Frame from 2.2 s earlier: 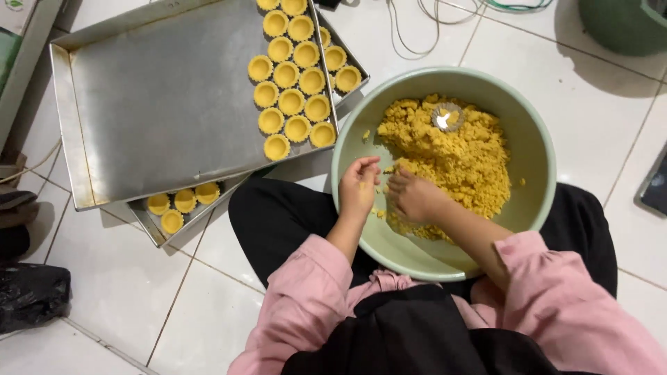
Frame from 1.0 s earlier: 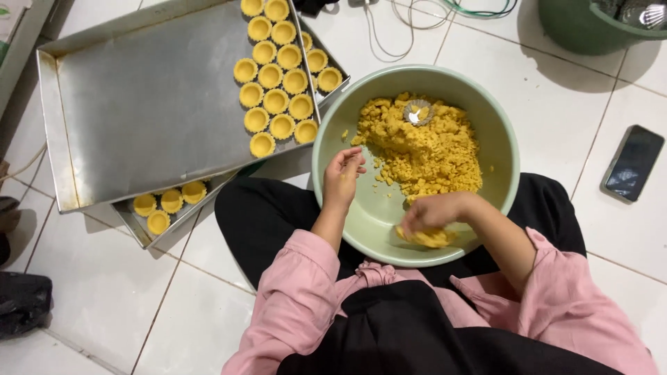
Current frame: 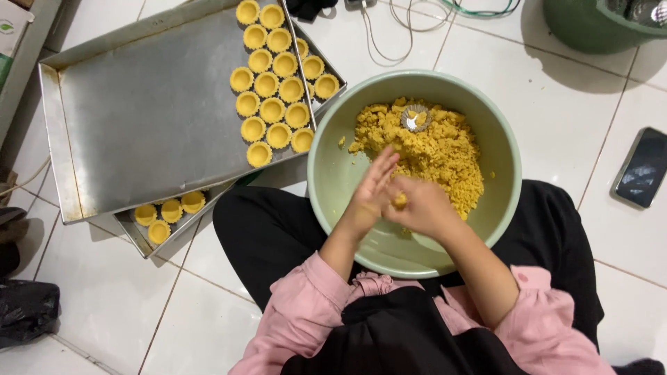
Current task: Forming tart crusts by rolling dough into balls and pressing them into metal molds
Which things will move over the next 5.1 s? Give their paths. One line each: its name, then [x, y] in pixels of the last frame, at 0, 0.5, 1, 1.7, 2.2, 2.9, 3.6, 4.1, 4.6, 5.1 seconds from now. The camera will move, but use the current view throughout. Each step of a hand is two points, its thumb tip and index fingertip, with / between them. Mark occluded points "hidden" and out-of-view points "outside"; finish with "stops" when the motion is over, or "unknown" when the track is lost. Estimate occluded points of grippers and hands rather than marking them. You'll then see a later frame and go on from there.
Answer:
fluted metal tart mold: [415, 117] [415, 117] [415, 117] [413, 122] [374, 189] [377, 198] [385, 199] [391, 202] stops
yellow dough portion: [400, 199] [395, 191] [389, 207] [378, 220] [378, 220] [378, 197] [385, 196] [391, 199] [384, 204] [386, 201]
left hand: [400, 187]/[388, 145] [380, 172]/[381, 171] [372, 188]/[395, 178] [319, 178]/[339, 176] [381, 191]/[380, 172] [387, 205]/[378, 179] [385, 202]/[379, 185] [385, 205]/[382, 192] [382, 208]/[382, 193] [388, 207]/[383, 192]
right hand: [386, 208]/[397, 198] [399, 189]/[397, 175] [397, 179]/[396, 143] [426, 144]/[423, 126] [386, 212]/[384, 203] [391, 213]/[381, 182] [395, 202]/[390, 187] [397, 198]/[394, 186] [390, 204]/[387, 191] [396, 200]/[398, 191]

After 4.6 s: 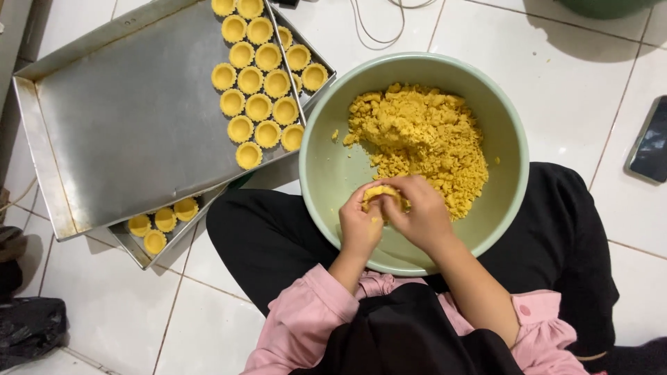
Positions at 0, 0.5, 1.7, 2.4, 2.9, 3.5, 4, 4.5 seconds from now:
left hand: [380, 199]/[379, 182] [387, 197]/[380, 182] [385, 203]/[391, 179] [374, 200]/[376, 184] [395, 204]/[392, 185] [396, 203]/[392, 187] [394, 202]/[395, 188] [399, 206]/[399, 189]
right hand: [388, 195]/[384, 181] [394, 189]/[395, 180] [392, 197]/[397, 186] [387, 242]/[379, 197] [379, 264]/[373, 202] [388, 250]/[391, 183] [393, 262]/[389, 206] [384, 272]/[379, 202]

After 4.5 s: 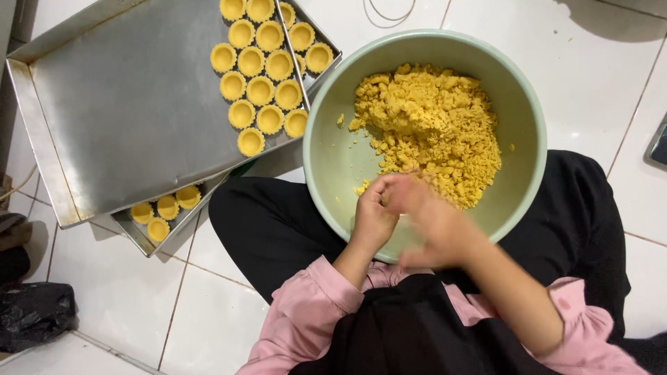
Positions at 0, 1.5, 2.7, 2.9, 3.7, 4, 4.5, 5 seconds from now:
fluted metal tart mold: hidden [401, 196] [387, 186] [386, 184] [400, 183] [400, 188] [400, 187] [405, 190]
yellow dough portion: hidden [401, 196] [387, 186] [386, 183] [398, 181] [399, 184] [398, 185] [403, 185]
left hand: [406, 195]/[407, 177] [410, 194]/[404, 172] [396, 182]/[389, 168] [398, 184]/[387, 164] [397, 191]/[396, 158] [395, 193]/[404, 162] [396, 191]/[399, 159] [396, 193]/[406, 162]
right hand: [391, 263]/[385, 191] [386, 296]/[361, 240] [379, 277]/[362, 233] [406, 190]/[422, 140] [405, 176]/[407, 170] [404, 184]/[406, 177] stops

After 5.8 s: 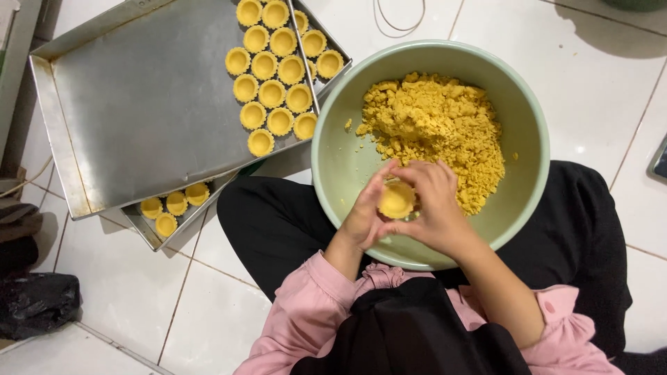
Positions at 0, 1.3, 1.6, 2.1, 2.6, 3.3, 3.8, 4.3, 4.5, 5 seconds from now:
fluted metal tart mold: [396, 199] [396, 216] [403, 211] [390, 208] [388, 213] [392, 221] [387, 210] [389, 218] [391, 215] [400, 212]
yellow dough portion: [396, 199] [396, 216] [403, 211] [390, 208] [388, 213] [392, 221] [387, 210] [389, 218] [391, 215] [400, 212]
left hand: [379, 176]/[397, 159] [394, 201]/[412, 180] [368, 182]/[409, 175] [357, 176]/[394, 159] [346, 179]/[396, 191] [366, 177]/[413, 202] [340, 172]/[406, 191] [357, 175]/[408, 200] [357, 170]/[411, 185] [373, 180]/[410, 179]
right hand: [376, 235]/[393, 171] [393, 247]/[377, 165] [393, 240]/[395, 157] [406, 217]/[403, 150] [401, 198]/[387, 192] [386, 211]/[392, 200] [381, 215]/[419, 167] [381, 210]/[383, 198] [383, 247]/[380, 186] [466, 213]/[395, 165]

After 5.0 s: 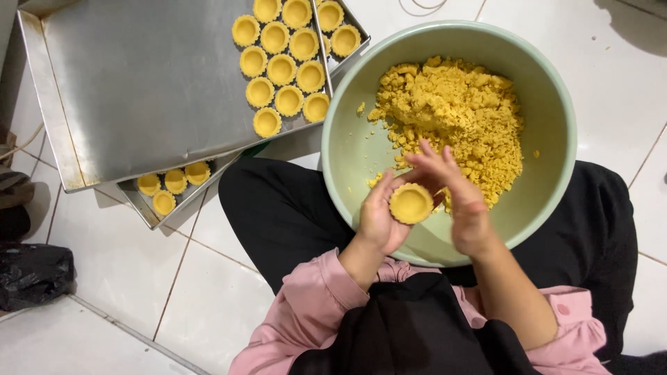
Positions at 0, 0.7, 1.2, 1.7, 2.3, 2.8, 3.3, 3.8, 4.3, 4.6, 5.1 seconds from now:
fluted metal tart mold: [411, 203] [228, 49] [243, 14] outside stops
yellow dough portion: [411, 203] [228, 49] [243, 14] outside stops
stack of metal tart molds: hidden hidden hidden hidden outside outside outside [590, 27] outside [434, 149] [420, 149]
small yellow dough scrap: hidden [388, 197] [407, 216] [392, 193] [414, 174] stops
left hand: [385, 168]/[424, 169] [231, 59]/[214, 36] [240, 9]/[229, 3] [225, 18]/[226, 7] [375, 146]/[383, 142] [349, 174]/[353, 164] [347, 174]/[353, 166] [346, 174]/[351, 165] [369, 165]/[370, 156] [408, 135]/[419, 117] [382, 120]/[408, 123]
right hand: [491, 212]/[412, 154] [406, 204]/[401, 193] [422, 223]/[421, 220] [407, 196]/[407, 189] [410, 206]/[408, 197] outside [584, 68]/[576, 63] [574, 60]/outside [649, 6]/outside [432, 153]/[436, 128] [438, 145]/[434, 128]

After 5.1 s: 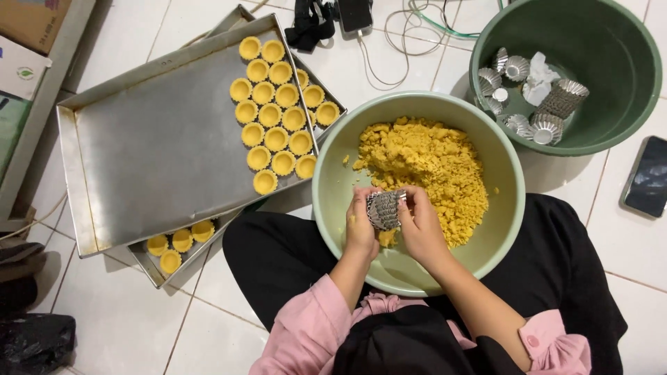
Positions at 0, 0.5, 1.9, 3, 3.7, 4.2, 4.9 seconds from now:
light green dough basin: [418, 194] [418, 194] [418, 194] [418, 194] [418, 190] [416, 162] [424, 140]
stack of metal tart molds: [386, 209] [384, 205] [387, 223] [423, 125] [418, 134] stops
left hand: [354, 187]/[376, 188] [363, 190]/[375, 189] [363, 194]/[382, 185] [329, 181]/[351, 179] [345, 210]/[351, 210] [362, 171]/[366, 179] [45, 239]/[65, 202]
right hand: [400, 205]/[396, 192] [384, 215]/[382, 182] [399, 225]/[369, 213] [429, 126]/[439, 124] [404, 239]/[407, 230] [389, 219]/[397, 222] [399, 193]/[405, 200]

